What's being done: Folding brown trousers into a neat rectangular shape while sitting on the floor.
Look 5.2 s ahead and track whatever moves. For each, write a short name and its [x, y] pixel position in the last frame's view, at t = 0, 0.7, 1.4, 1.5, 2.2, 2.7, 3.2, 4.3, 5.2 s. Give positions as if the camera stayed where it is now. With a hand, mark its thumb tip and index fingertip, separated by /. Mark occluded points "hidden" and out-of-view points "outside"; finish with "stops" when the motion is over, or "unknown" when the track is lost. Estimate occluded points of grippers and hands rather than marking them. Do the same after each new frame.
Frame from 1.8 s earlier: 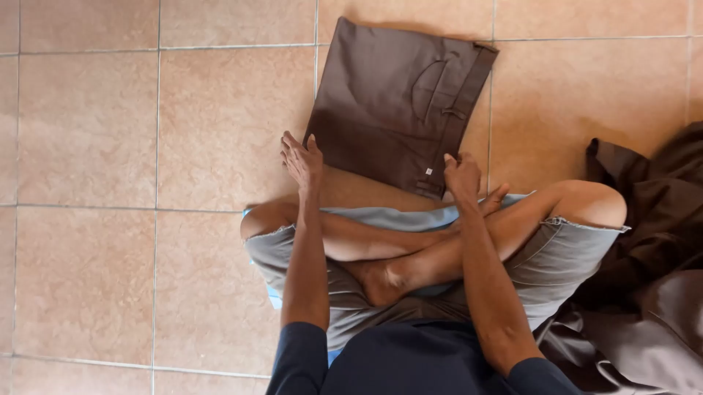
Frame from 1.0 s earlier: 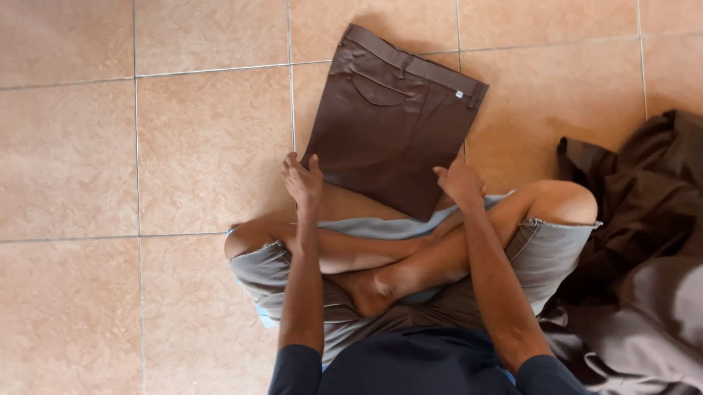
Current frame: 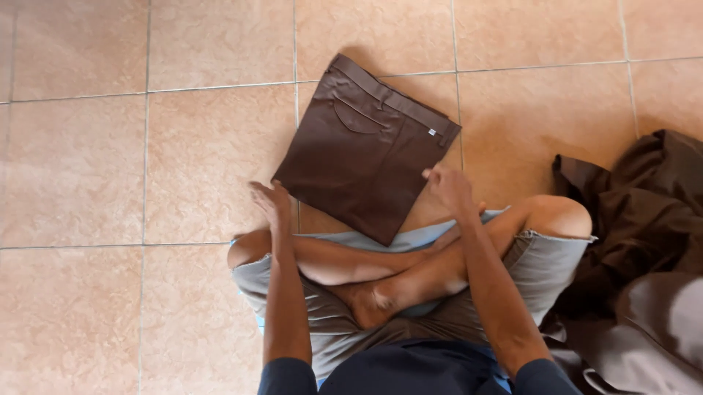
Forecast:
folded brown trousers: [368, 148] [340, 142] [356, 160] [354, 157] [362, 166] [369, 167] [371, 170] [367, 169] [253, 181]
left hand: [274, 182]/[254, 181] [312, 184]/[288, 171] [308, 149]/[288, 136] [306, 140]/[286, 126] [303, 169]/[293, 166] [307, 171]/[298, 170] [318, 165]/[305, 161] [311, 170]/[300, 162] [201, 204]/[195, 199]
right hand: [434, 178]/[434, 182] [414, 156]/[425, 153] [432, 176]/[440, 174] [429, 172]/[437, 170] [420, 174]/[434, 174] [426, 176]/[439, 175] [427, 169]/[442, 167] [429, 163]/[441, 158] [342, 120]/[343, 104]

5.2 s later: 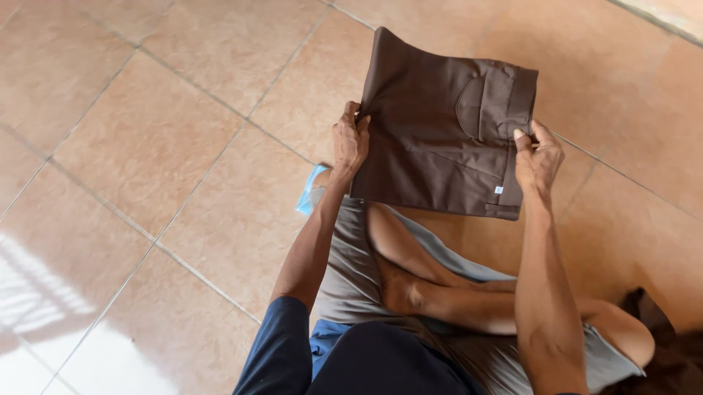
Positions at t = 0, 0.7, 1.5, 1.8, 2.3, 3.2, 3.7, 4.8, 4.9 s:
folded brown trousers: [442, 129] [191, 168] [166, 206] [182, 195] [185, 184] [243, 215] stops
left hand: [365, 117]/[364, 110] [135, 220]/[131, 216] [127, 258]/[124, 257] [169, 249]/[156, 251] [174, 234]/[166, 230] [420, 127]/[417, 110] outside outside outside
right hand: [520, 132]/[532, 119] [262, 111]/[260, 97] [205, 149]/[204, 136] [240, 167]/[231, 155] [255, 169]/[240, 152] [534, 176]/[564, 153] outside outside outside

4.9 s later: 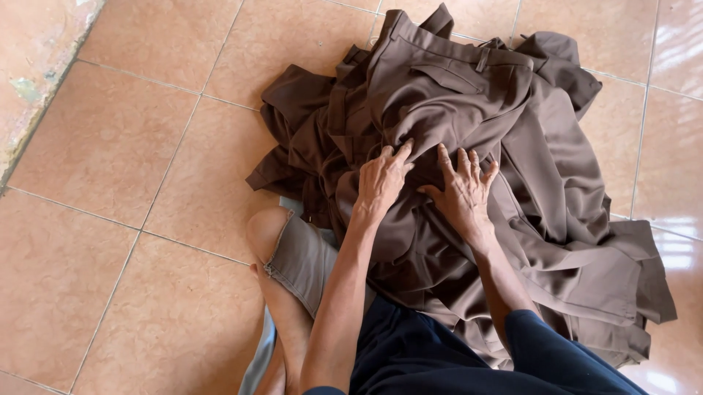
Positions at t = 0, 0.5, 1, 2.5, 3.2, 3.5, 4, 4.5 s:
loose brown trousers: [453, 132] [445, 140] [395, 178] [261, 317] outside [125, 366] [191, 330] [189, 382]
left hand: [412, 167]/[413, 143] [396, 170]/[398, 155] [309, 208]/[305, 192] outside outside outside outside outside
right hand: [422, 191]/[441, 144] [422, 183]/[424, 169] [329, 213]/[330, 201] outside/[238, 366] outside outside [187, 379]/[172, 348] [157, 376]/[144, 351]

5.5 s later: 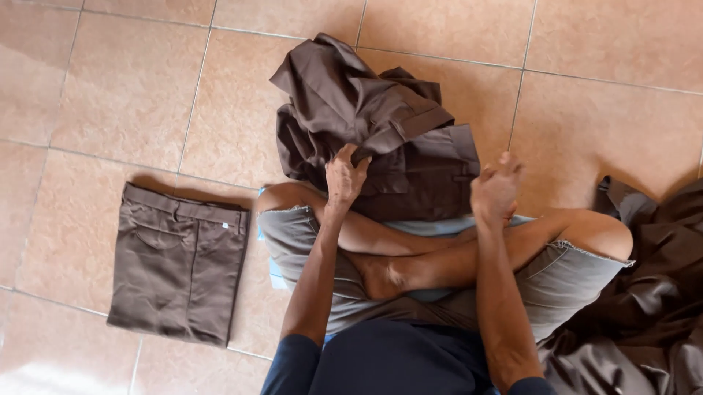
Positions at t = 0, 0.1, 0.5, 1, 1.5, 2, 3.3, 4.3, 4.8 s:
loose brown trousers: [371, 137] [371, 138] [370, 135] [384, 140] [381, 145] [380, 141] [387, 140] [378, 135] [399, 142]
left hand: [368, 160]/[362, 151] [380, 153]/[368, 144] [401, 140]/[389, 120] [432, 198]/[414, 146] [441, 196]/[426, 137] [430, 200]/[430, 180] [475, 167]/[480, 153] [421, 151]/[417, 136] [484, 162]/[485, 149]
right hand: [492, 169]/[503, 155] [480, 160]/[492, 154] [461, 164]/[457, 169] [496, 164]/[492, 167] [461, 189]/[460, 173] [445, 197]/[438, 185] [484, 183]/[482, 166] [430, 197]/[425, 190] [373, 176]/[370, 161]

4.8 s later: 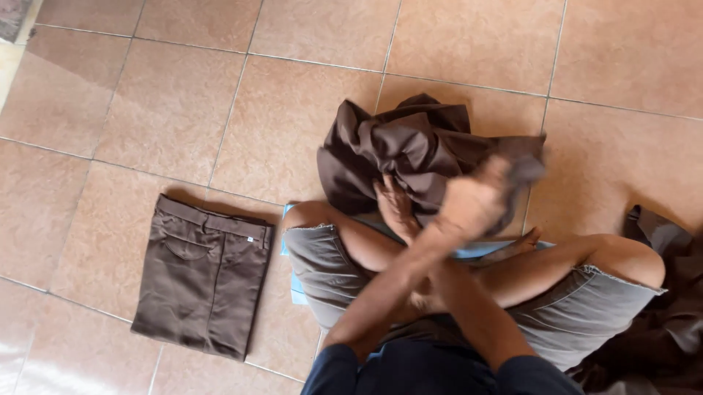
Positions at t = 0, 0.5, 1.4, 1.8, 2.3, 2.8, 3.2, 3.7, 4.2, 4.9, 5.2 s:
loose brown trousers: [417, 159] [467, 136] [466, 137] [471, 131] [464, 138] [460, 135] [466, 136] [474, 132] [476, 134] [459, 135] [437, 137]
left hand: [504, 180]/[505, 168] [361, 170]/[355, 174] [337, 168]/[331, 172] [336, 165]/[332, 168] [329, 163]/[316, 168] [331, 163]/[319, 170] [333, 161]/[323, 165] [330, 163]/[322, 167] [340, 163]/[313, 167] [432, 142]/[444, 134] [388, 129]/[403, 119]
right hand: [390, 191]/[387, 177] [487, 209]/[487, 204] [539, 160]/[550, 149] [549, 136]/[551, 134] [520, 202]/[522, 195] [512, 202]/[516, 199] [517, 209]/[521, 199] [556, 183]/[558, 185] [555, 186]/[555, 190] [464, 171]/[469, 165] [456, 181]/[461, 184]

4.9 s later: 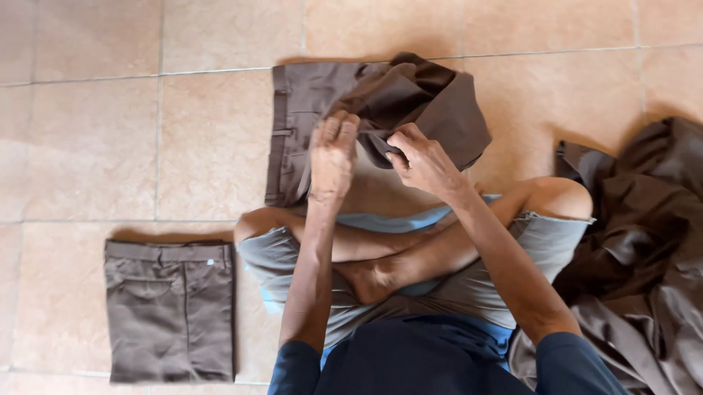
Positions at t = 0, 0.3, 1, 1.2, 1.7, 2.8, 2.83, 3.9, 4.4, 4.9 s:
loose brown trousers: [379, 121] [356, 126] [343, 140] [343, 141] [345, 141] [368, 140] [369, 141] [365, 146] [371, 153] [368, 153]
left hand: [354, 132]/[363, 122] [303, 127]/[315, 115] [288, 132]/[291, 119] [285, 126]/[286, 111] [292, 128]/[292, 115] [273, 192]/[273, 175] [272, 192]/[272, 176] [268, 190]/[267, 178] [266, 186]/[264, 176] [276, 189]/[272, 175]
right hand: [393, 154]/[395, 148] [388, 165]/[393, 167] [385, 184]/[376, 179] [402, 182]/[392, 174] [410, 194]/[421, 172] [438, 189]/[434, 180] [443, 188]/[436, 179] [489, 111]/[487, 103] [421, 212]/[416, 201] [420, 165]/[413, 161]

